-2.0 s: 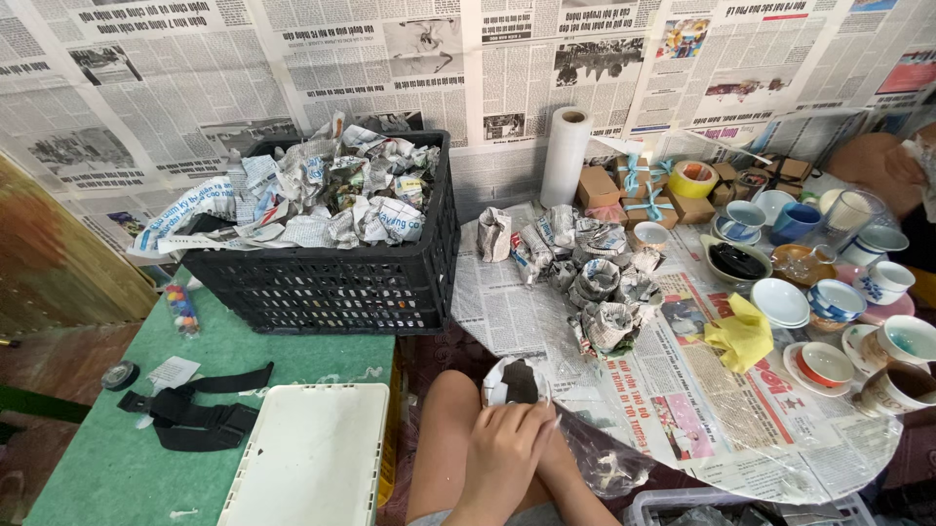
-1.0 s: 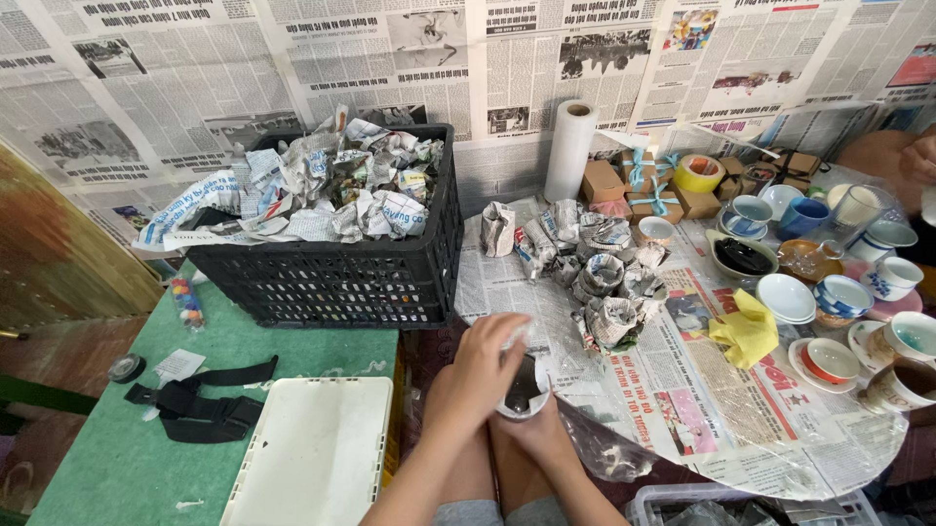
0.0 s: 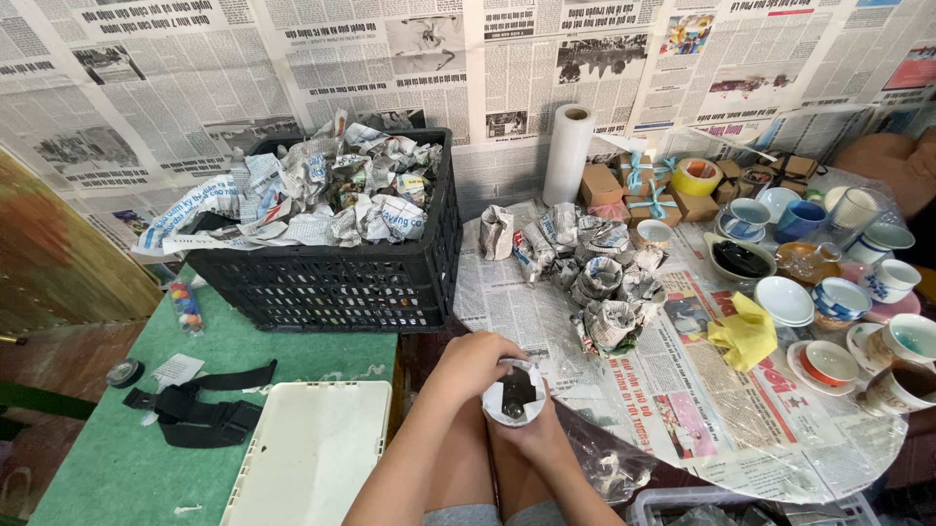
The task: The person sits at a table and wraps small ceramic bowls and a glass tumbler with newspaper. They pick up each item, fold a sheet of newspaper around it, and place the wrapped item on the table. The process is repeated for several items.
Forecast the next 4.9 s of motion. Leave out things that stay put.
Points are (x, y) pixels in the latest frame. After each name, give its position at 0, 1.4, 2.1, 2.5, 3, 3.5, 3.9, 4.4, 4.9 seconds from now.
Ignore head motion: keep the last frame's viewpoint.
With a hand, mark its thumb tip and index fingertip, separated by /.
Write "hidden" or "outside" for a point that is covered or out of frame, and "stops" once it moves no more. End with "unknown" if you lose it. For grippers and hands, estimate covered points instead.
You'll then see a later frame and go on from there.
newspaper-wrapped glass tumbler: (515, 394) (520, 406) (535, 388) (536, 390) (538, 386) (538, 390) (539, 395) (530, 391) (529, 388)
left hand: (508, 374)/(524, 357) (535, 376)/(539, 375) (549, 396)/(548, 373) (543, 382)/(546, 368) (542, 384)/(534, 369) (532, 390)/(527, 381) (532, 391)/(525, 385) (524, 397)/(520, 396) (537, 389)/(534, 357)

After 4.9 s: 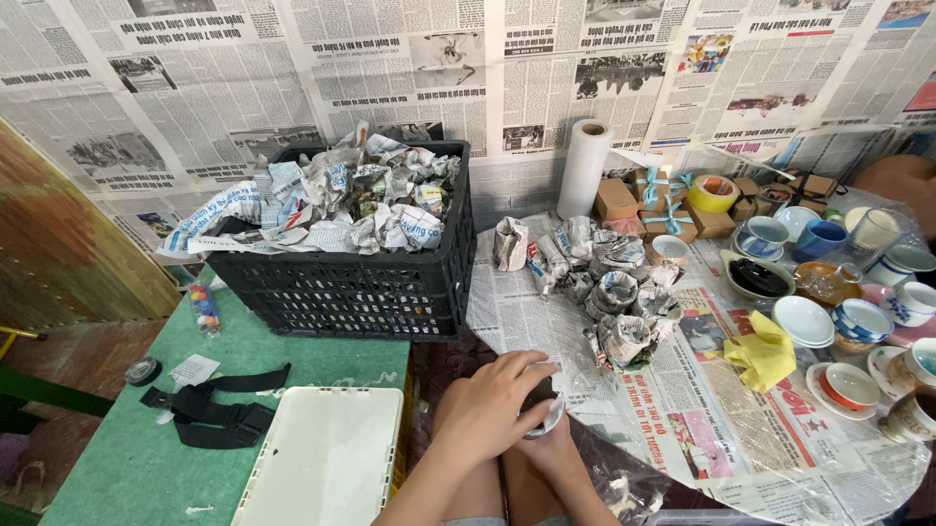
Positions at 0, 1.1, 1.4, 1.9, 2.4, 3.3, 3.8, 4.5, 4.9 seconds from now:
newspaper-wrapped glass tumbler: (543, 403) (547, 402) (549, 400) (534, 375) (528, 376) (530, 376) (529, 379) (530, 378) (544, 389)
crumpled newspaper piece with blue lettering: (401, 228) (401, 228) (401, 228) (401, 228) (402, 218) (333, 222) (360, 196) (456, 246) (543, 344)
left hand: (552, 405)/(550, 373) (559, 408)/(559, 393) (559, 405)/(564, 391) (542, 366)/(542, 346) (422, 238)/(400, 204) (385, 247)/(348, 221) (366, 210)/(343, 187) (447, 270)/(431, 254) (542, 369)/(535, 343)
right hand: (506, 432)/(529, 398) (513, 417)/(527, 382) (514, 417)/(534, 379) (502, 390)/(524, 353) (499, 390)/(521, 362) (499, 393)/(516, 364) (500, 397)/(516, 368) (502, 397)/(520, 365) (506, 404)/(529, 362)

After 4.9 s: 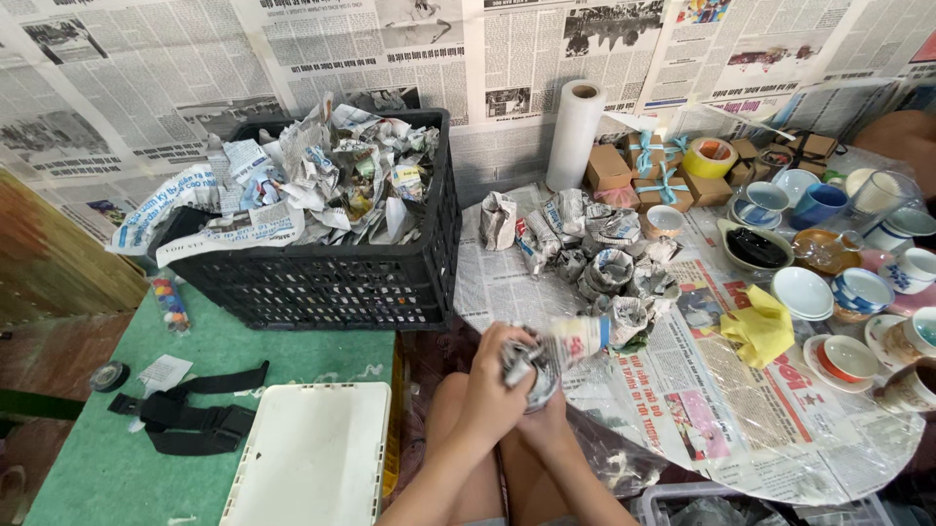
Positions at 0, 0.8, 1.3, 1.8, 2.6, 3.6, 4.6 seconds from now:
crumpled newspaper piece with blue lettering: (538, 352) (557, 375) (557, 368) (546, 363) (539, 371) (531, 379) (521, 378)
left hand: (536, 370)/(529, 342) (524, 391)/(530, 372) (560, 421)/(520, 378) (533, 400)/(531, 385) (523, 402)/(528, 385) (536, 390)/(522, 385) (508, 349)/(521, 342)
right hand: (499, 401)/(522, 354) (496, 400)/(506, 372) (507, 395)/(513, 371) (499, 400)/(522, 357) stops

